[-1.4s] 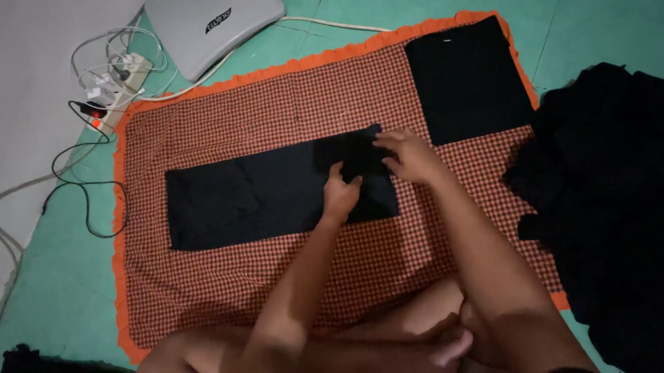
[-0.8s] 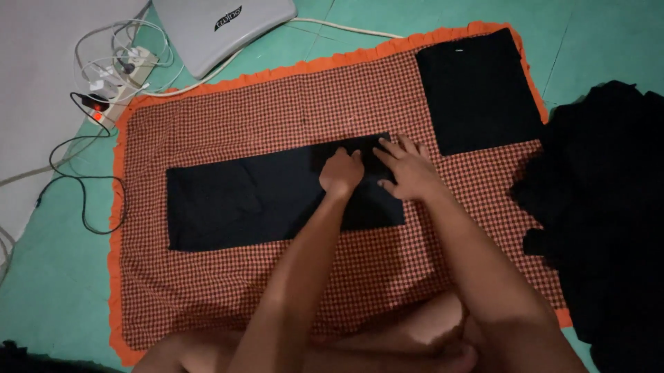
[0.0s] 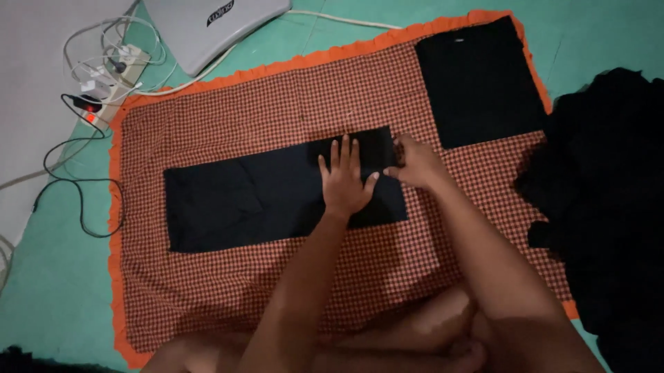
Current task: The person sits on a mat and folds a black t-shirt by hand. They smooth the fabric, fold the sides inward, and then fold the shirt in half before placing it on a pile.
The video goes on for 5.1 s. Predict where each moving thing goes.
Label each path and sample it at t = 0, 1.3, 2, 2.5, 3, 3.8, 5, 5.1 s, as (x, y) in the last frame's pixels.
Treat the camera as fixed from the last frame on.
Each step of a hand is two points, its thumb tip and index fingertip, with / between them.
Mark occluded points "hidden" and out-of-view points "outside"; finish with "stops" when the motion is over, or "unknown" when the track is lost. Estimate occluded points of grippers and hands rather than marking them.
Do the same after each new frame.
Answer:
black t-shirt with white tag: (285, 193) (282, 192) (275, 196) (238, 202) (219, 201) (226, 210) (222, 202) (222, 202)
left hand: (377, 173)/(355, 141) (404, 208)/(374, 174) (373, 200)/(370, 174) (291, 203)/(298, 176) (194, 222)/(202, 206) (169, 250)/(182, 252) (184, 203)/(165, 186) (185, 200)/(168, 184)
right hand: (386, 171)/(396, 143) (385, 188)/(377, 140) (386, 140)/(372, 138) (301, 131)/(298, 125) (163, 151)/(162, 147) (163, 180)/(164, 170) (253, 182)/(247, 162) (252, 176)/(250, 149)

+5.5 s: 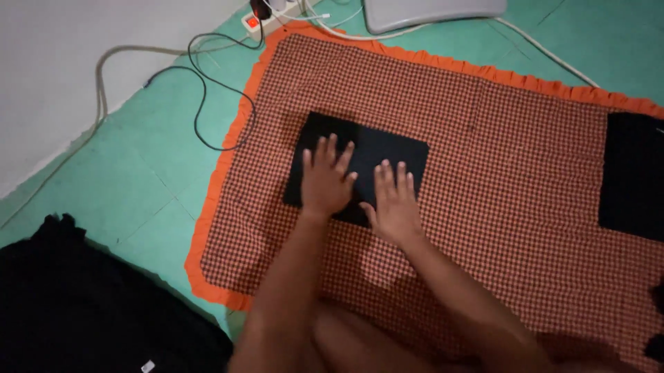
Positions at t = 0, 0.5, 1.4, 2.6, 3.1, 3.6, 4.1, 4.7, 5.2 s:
black t-shirt with white tag: (356, 171) (356, 171) (356, 171) (363, 174) (362, 167) (371, 150) (502, 238) (466, 228) (475, 234)
left hand: (355, 175)/(350, 143) (340, 162)/(326, 132) (349, 194)/(341, 154) (341, 228)/(331, 156) (326, 212)/(328, 159) (304, 153)/(316, 132) (441, 211)/(443, 211) (423, 173)/(412, 173) (474, 242)/(463, 184)
right hand: (360, 207)/(379, 170) (377, 229)/(411, 169) (349, 231)/(384, 169) (406, 213)/(394, 204) (403, 203)/(396, 192) (440, 167)/(433, 154) (623, 245)/(626, 234) (537, 194)/(536, 196) (486, 235)/(498, 198)

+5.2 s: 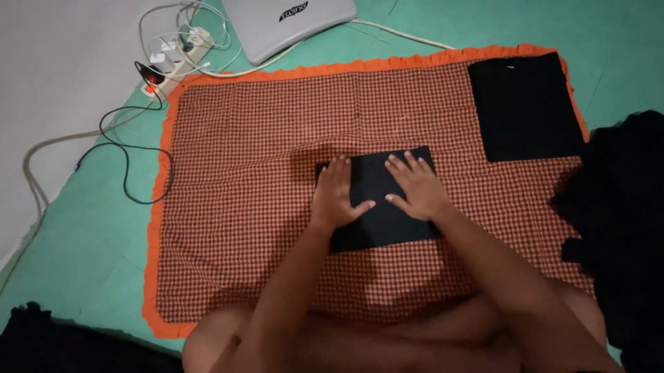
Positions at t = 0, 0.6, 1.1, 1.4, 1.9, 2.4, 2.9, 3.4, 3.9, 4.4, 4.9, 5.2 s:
black t-shirt with white tag: (378, 200) (378, 200) (378, 200) (378, 200) (378, 200) (378, 200) (382, 200) (377, 201) (414, 200) (550, 184) (537, 99) (517, 111)
left hand: (375, 206)/(348, 161) (384, 224)/(377, 188) (369, 230)/(362, 188) (336, 234)/(325, 230) (331, 207)/(325, 194) (326, 192)/(310, 173) (340, 229)/(321, 234) (345, 237)/(322, 230) (361, 216)/(362, 203) (489, 159)/(489, 166) (483, 56)/(471, 73) (483, 63)/(478, 72)
right hand: (386, 197)/(386, 163) (383, 219)/(383, 186) (403, 240)/(410, 184) (397, 238)/(401, 187) (400, 223)/(401, 185) (382, 229)/(383, 190) (327, 186)/(323, 161) (331, 184)/(328, 167) (462, 175)/(462, 153) (638, 143)/(653, 126) (586, 41)/(604, 18) (547, 83)/(547, 60)

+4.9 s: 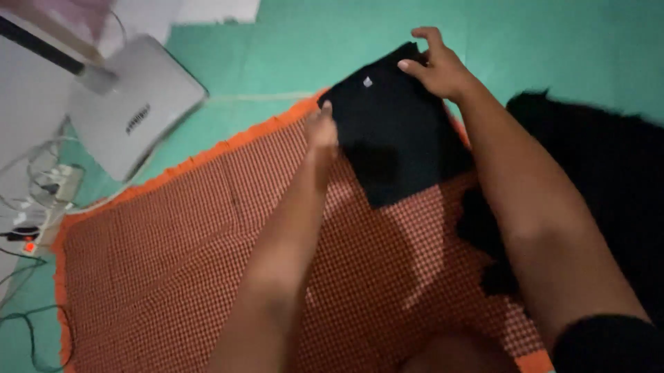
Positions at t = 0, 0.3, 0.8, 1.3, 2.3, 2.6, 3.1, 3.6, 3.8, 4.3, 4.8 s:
black t-shirt with white tag: (396, 126) (390, 139) (390, 136) stops
crumpled black t-shirt with white tag: hidden hidden hidden hidden hidden hidden outside outside outside outside (229, 365)
left hand: (326, 102)/(322, 122) (331, 107)/(336, 113) (342, 121)/(333, 139) (364, 161)/(352, 164) (401, 222)/(390, 188) (418, 260)/(402, 221) outside/(448, 351) outside/(298, 365) outside outside outside/(194, 361)
right hand: (402, 64)/(412, 32) (402, 104)/(393, 81) (406, 113)/(405, 79) (449, 146)/(430, 115) (403, 206)/(430, 160) (434, 254)/(445, 233) outside outside outside (288, 339)/(296, 331) outside/(241, 351)

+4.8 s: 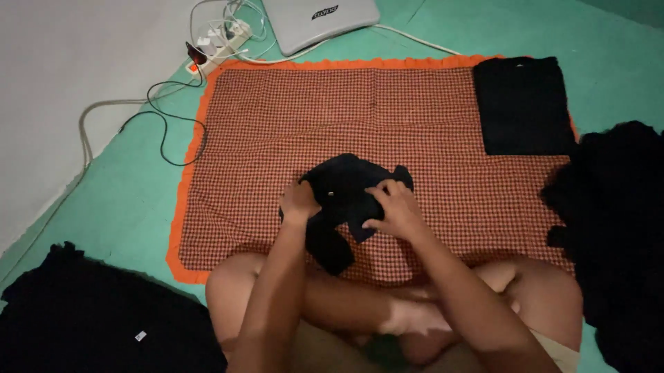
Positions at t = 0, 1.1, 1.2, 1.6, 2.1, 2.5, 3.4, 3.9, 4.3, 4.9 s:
crumpled black t-shirt with white tag: (341, 202) (388, 196) (387, 188) (380, 198) (393, 197) (385, 200) (388, 191) stops
left hand: (312, 206)/(305, 194) (331, 168)/(332, 159) (331, 160)/(335, 151) (338, 182)/(336, 181) (352, 167)/(357, 163) (352, 184)/(356, 180) (341, 162)/(342, 160) (352, 174)/(348, 160) (352, 170)/(351, 166) (351, 173)/(353, 167)
right hand: (367, 224)/(366, 190) (441, 158)/(450, 156) (454, 149)/(462, 148) (431, 186)/(433, 185) (463, 171)/(464, 175) (448, 187)/(451, 187) (448, 173)/(450, 163) (438, 175)/(442, 164) (437, 179)/(441, 178) (434, 166)/(435, 161)

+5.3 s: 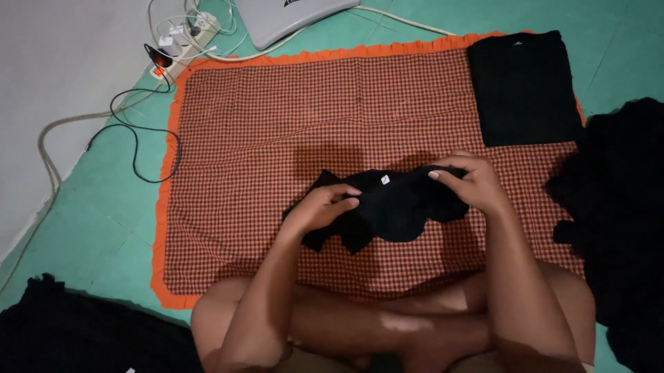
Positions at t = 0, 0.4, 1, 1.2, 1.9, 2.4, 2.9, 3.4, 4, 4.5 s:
left hand: (360, 199)/(362, 193) (356, 198)/(345, 189) (333, 171)/(340, 162) (329, 169)/(333, 162) (381, 227)/(383, 223) (368, 199)/(366, 190) (361, 187)/(357, 179) (361, 194)/(359, 185) (356, 199)/(368, 189) (362, 201)/(358, 197)
right hand: (431, 173)/(428, 166) (429, 172)/(426, 164) (431, 169)/(431, 162) (425, 175)/(424, 165) (454, 159)/(456, 157) (440, 201)/(445, 184) (431, 183)/(433, 182) (428, 187)/(428, 175) (422, 184)/(421, 178) (423, 189)/(422, 181)

